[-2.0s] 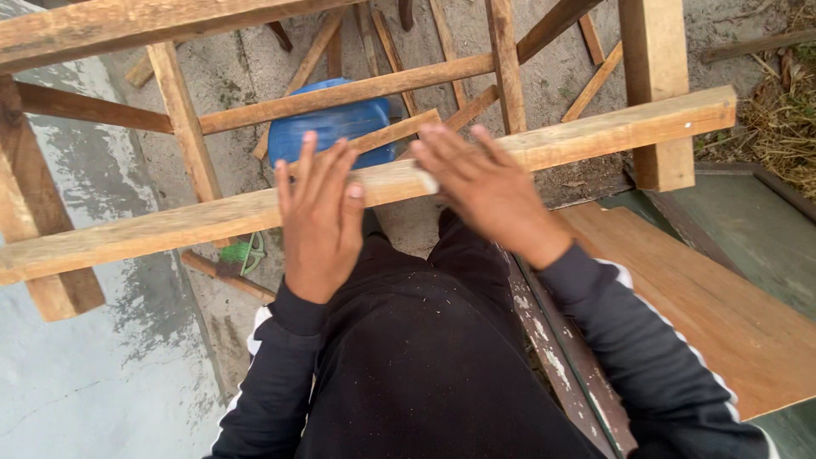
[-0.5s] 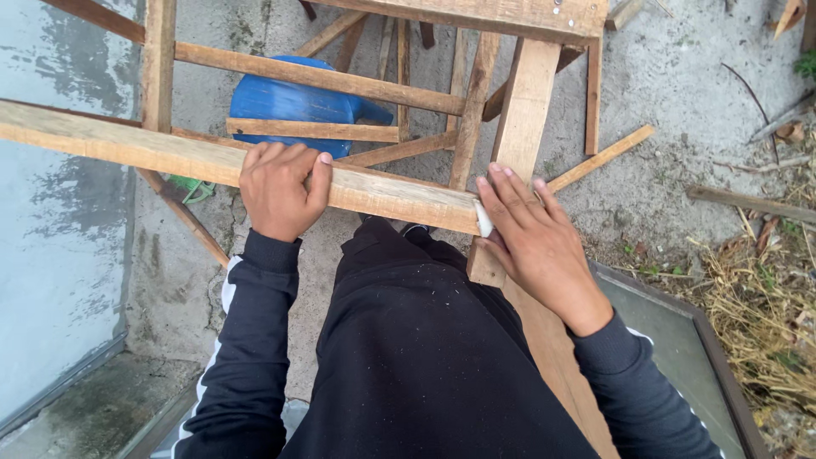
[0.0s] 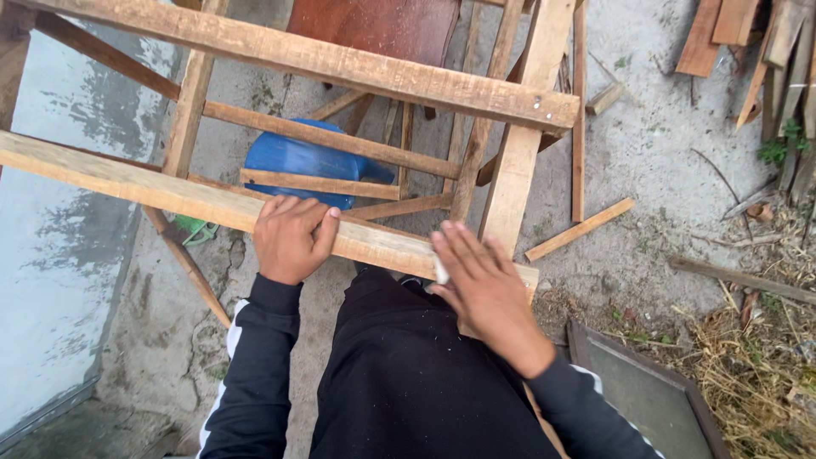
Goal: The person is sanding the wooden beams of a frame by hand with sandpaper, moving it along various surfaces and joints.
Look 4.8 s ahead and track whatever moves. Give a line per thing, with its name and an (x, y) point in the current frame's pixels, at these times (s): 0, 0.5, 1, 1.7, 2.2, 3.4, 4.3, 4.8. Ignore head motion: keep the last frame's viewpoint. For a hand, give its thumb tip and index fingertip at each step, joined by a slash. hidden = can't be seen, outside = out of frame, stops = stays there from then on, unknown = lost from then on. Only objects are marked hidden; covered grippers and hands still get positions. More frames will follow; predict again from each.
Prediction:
folded maroon sandpaper with pale backing: (442, 269) (511, 256) (534, 257) (495, 236) (523, 185) (542, 97) (475, 68) (507, 82)
left hand: (335, 210)/(327, 223) (334, 212)/(326, 225) (340, 207)/(333, 220) (341, 216)/(336, 222) (345, 217)/(341, 222) (375, 71)/(381, 59) (321, 56)/(337, 27) (327, 56)/(342, 32)
right hand: (440, 291)/(447, 230) (498, 267)/(506, 221) (513, 257)/(535, 240) (502, 224)/(516, 225) (503, 187)/(518, 192) (538, 74)/(548, 90) (466, 66)/(484, 76) (513, 75)/(518, 90)

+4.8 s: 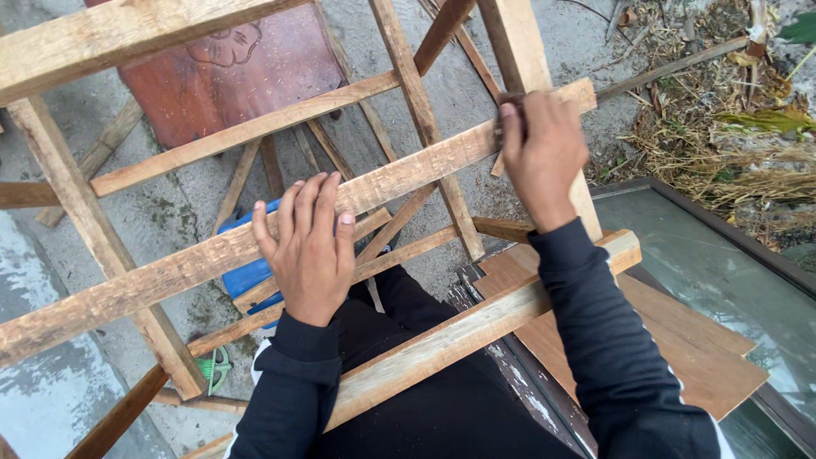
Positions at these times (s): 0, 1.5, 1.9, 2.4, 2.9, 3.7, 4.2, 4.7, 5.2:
folded maroon sandpaper with pale backing: (510, 112) (502, 114) (472, 139) (475, 156) (408, 169) (310, 247) (256, 265) (262, 250) (121, 283)
left hand: (346, 215)/(334, 177) (351, 207)/(343, 176) (348, 207)/(339, 174) (327, 231)/(305, 193) (252, 288)/(207, 253) (109, 318)/(109, 298) (85, 314)/(98, 301) (16, 362)/(8, 325) outside
right hand: (513, 104)/(526, 115) (509, 90)/(507, 93) (462, 98)/(473, 111) (438, 99)/(448, 108) (377, 139)/(392, 140) (260, 202)/(291, 203) (176, 221)/(214, 210) (209, 213)/(234, 205) (103, 292)/(112, 250)

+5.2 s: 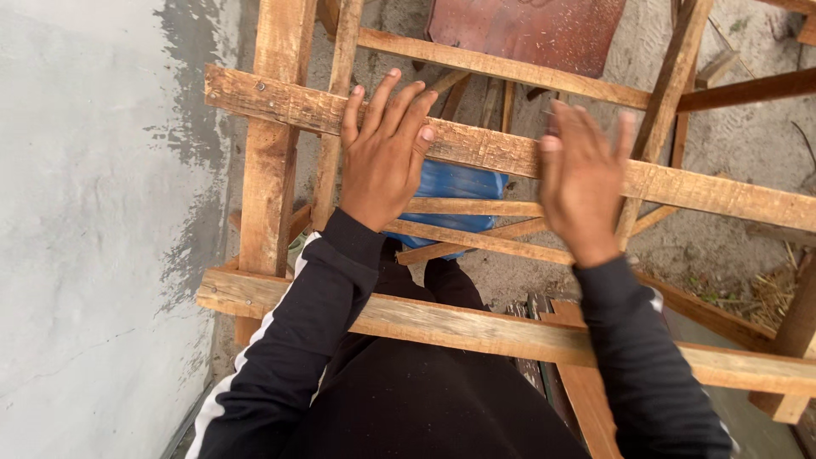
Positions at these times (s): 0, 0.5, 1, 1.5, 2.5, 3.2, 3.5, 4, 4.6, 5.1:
folded maroon sandpaper with pale backing: (549, 138) (557, 145) (532, 151) (463, 128) (467, 124) (464, 111) (478, 149) (524, 146) (520, 138) (511, 129)
left hand: (425, 127)/(429, 96) (427, 118)/(434, 90) (422, 128)/(425, 93) (355, 154)/(334, 102) (298, 136)/(278, 76) (456, 134)/(453, 79) (463, 131)/(462, 107) (435, 127)/(435, 101) stops
right hand: (552, 136)/(555, 106) (537, 157)/(571, 94) (520, 189)/(534, 117) (436, 168)/(448, 81) (457, 122)/(472, 66) (485, 121)/(500, 79) (482, 136)/(499, 117) (500, 192)/(518, 175) (495, 198)/(504, 192) (506, 169)/(510, 154)

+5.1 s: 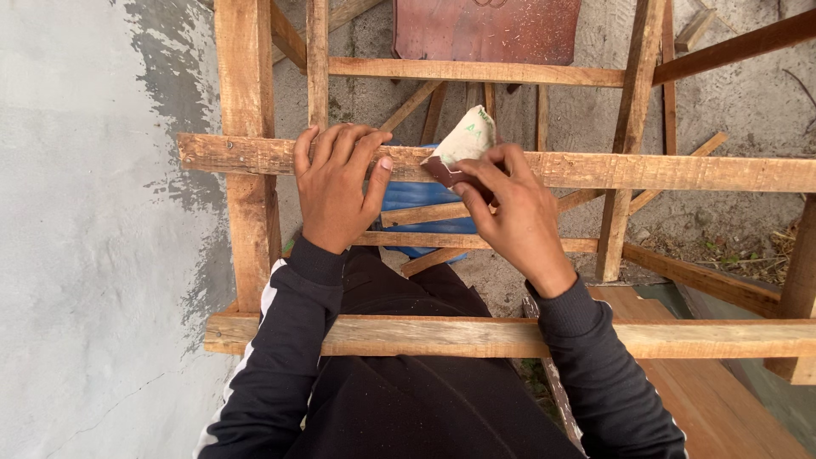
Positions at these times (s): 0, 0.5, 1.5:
folded maroon sandpaper with pale backing: (462, 148) (470, 150) (450, 169)
right hand: (464, 187)/(466, 171) (466, 174)/(506, 122) (454, 200)/(446, 160)

